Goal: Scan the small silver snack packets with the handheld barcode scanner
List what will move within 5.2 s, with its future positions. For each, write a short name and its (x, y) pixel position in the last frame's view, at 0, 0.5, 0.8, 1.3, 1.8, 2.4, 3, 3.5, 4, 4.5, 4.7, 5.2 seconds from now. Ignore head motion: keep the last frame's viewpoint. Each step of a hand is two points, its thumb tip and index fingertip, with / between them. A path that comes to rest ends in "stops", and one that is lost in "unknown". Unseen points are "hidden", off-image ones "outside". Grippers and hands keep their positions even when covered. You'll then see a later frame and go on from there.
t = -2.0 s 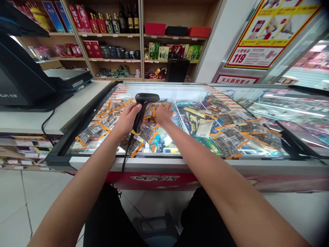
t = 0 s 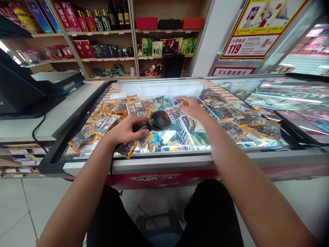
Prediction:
black handheld barcode scanner: (155, 122) (156, 122) (151, 112) (153, 113) (153, 113) (155, 114) (157, 117) (152, 111) (153, 111) (154, 112) stops
silver snack packet with orange ends: (175, 113) (175, 113) (168, 103) (168, 103) (168, 103) hidden hidden hidden hidden hidden hidden hidden
silver snack packet with orange ends: hidden hidden (216, 100) (216, 100) (206, 98) (183, 104) (181, 103) (172, 118) stops
silver snack packet with orange ends: hidden hidden hidden hidden hidden hidden hidden hidden (188, 105) (185, 108) (186, 107) (187, 95)
left hand: (151, 132)/(144, 132) (152, 132)/(143, 133) (149, 120)/(141, 127) (149, 122)/(141, 127) (149, 121)/(142, 127) (153, 123)/(146, 128) (154, 126)/(148, 129) (150, 119)/(143, 125) (150, 120)/(144, 125) (151, 120)/(143, 126) (153, 124)/(146, 128) (152, 125)/(145, 129)
right hand: (182, 109)/(174, 101) (181, 109)/(177, 102) (180, 107)/(184, 95) (192, 106)/(202, 102) (197, 97)/(202, 94) (185, 93)/(191, 89) (184, 95)/(188, 90) (186, 106)/(191, 103) (184, 104)/(187, 103) (182, 108)/(189, 105) (184, 107)/(192, 97) (186, 91)/(191, 76)

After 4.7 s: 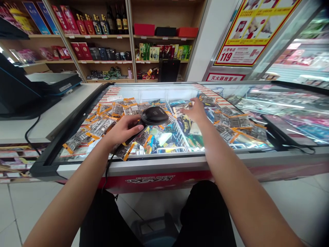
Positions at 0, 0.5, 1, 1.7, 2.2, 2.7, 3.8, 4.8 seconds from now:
silver snack packet with orange ends: (181, 110) (182, 99) (175, 104) hidden hidden hidden hidden hidden
silver snack packet with orange ends: hidden hidden hidden (203, 99) (195, 109) (191, 115) (177, 111) hidden
right hand: (180, 110)/(187, 101) (181, 95)/(185, 81) (175, 100)/(178, 86) (193, 100)/(202, 95) (191, 110)/(190, 110) (186, 113)/(192, 107) (182, 105)/(174, 98) (190, 110)/(201, 109)

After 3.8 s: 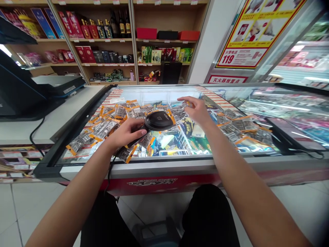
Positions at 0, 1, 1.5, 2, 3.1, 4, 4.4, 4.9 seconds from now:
silver snack packet with orange ends: hidden hidden (186, 112) (191, 115) (184, 113) (174, 116) hidden hidden
silver snack packet with orange ends: hidden hidden hidden hidden hidden (224, 113) (217, 110) (208, 106)
left hand: (152, 133)/(146, 134) (150, 129)/(145, 134) (150, 130)/(142, 135) (150, 130)/(142, 134) (148, 130)/(142, 134) (147, 128)/(142, 133) (148, 129)/(143, 134) (149, 130)/(143, 136)
right hand: (184, 108)/(177, 100) (192, 113)/(203, 111) (185, 112)/(185, 110) (190, 114)/(194, 113) (189, 116)/(183, 105) (185, 111)/(187, 103) (199, 111)/(205, 111) unknown

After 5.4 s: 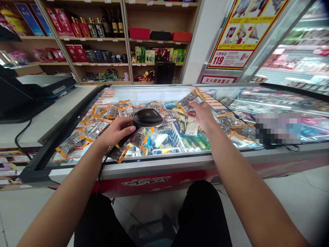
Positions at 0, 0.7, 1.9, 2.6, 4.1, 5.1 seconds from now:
black handheld barcode scanner: (144, 119) (147, 122) (144, 120) (150, 129) (144, 119) (142, 120)
silver snack packet with orange ends: (190, 101) (177, 106) hidden hidden hidden hidden
silver snack packet with orange ends: (228, 123) (228, 123) hidden (176, 128) hidden hidden
silver snack packet with orange ends: hidden (215, 134) (215, 134) hidden (210, 133) (175, 109)
left hand: (139, 128)/(135, 133) (142, 133)/(138, 135) (141, 129)/(137, 133) (143, 137)/(137, 140) (139, 125)/(133, 133) (137, 127)/(136, 130)
right hand: (186, 102)/(189, 103) (171, 106)/(174, 110) unknown

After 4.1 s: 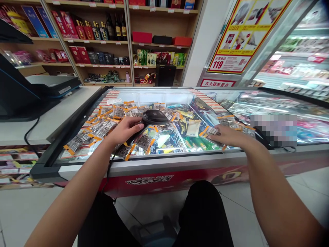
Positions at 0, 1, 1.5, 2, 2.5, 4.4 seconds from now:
black handheld barcode scanner: (151, 119) (150, 119) (143, 111) (149, 115) stops
silver snack packet with orange ends: (212, 134) (180, 110) (166, 116) hidden hidden hidden
silver snack packet with orange ends: (229, 121) (229, 121) (229, 121) (228, 112) (175, 103) hidden
left hand: (147, 124)/(140, 132) (145, 126)/(143, 129) (140, 117)/(137, 122) (145, 122)/(141, 127) (146, 127)/(144, 129) (145, 125)/(142, 129)
right hand: (204, 135)/(210, 132) (174, 102)/(178, 104) (171, 104)/(175, 104) (220, 116)/(223, 113) (176, 97)/(182, 97) (194, 120)/(197, 112)

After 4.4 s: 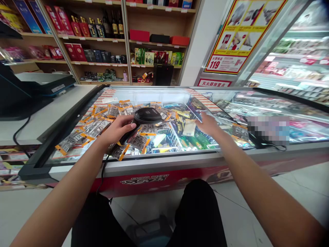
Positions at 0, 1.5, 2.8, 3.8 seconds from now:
silver snack packet with orange ends: (240, 132) (165, 103) hidden hidden
silver snack packet with orange ends: hidden (233, 132) (192, 124) (162, 101)
left hand: (139, 125)/(136, 129) (136, 121)/(134, 127) (135, 118)/(132, 125) (140, 123)/(135, 129)
right hand: (190, 120)/(193, 112) (164, 94)/(160, 93) (186, 121)/(191, 118) (167, 86)/(159, 91)

